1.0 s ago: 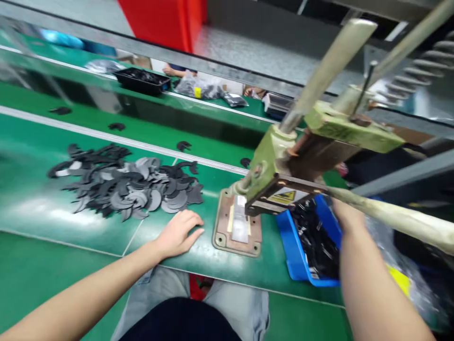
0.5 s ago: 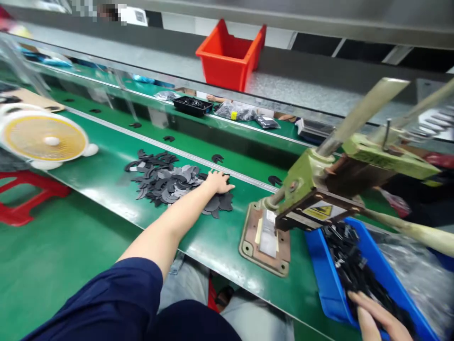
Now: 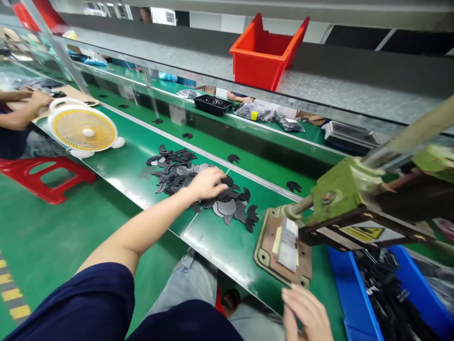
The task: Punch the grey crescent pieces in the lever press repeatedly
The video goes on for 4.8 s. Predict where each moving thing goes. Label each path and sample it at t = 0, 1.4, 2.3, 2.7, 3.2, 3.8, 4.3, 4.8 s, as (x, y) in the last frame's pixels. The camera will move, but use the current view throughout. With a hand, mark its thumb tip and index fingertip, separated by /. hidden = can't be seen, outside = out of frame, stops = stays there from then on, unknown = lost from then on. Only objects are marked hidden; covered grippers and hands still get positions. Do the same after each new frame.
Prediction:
pile of grey crescent pieces: (204, 187) (218, 200) (219, 197) (222, 195) (220, 196) (218, 197) (220, 199) (219, 204)
left hand: (226, 186)/(225, 178) (209, 198)/(208, 189) (200, 227)/(204, 215) (175, 156)/(169, 149) (184, 169)/(179, 163) (198, 164)/(192, 156) (217, 165)/(210, 161) (216, 179)/(213, 173)
right hand: (287, 307)/(284, 297) (230, 231)/(235, 214) (223, 244)/(218, 227) (222, 244)/(220, 225) (222, 243)/(220, 225) (224, 245)/(220, 228) stops

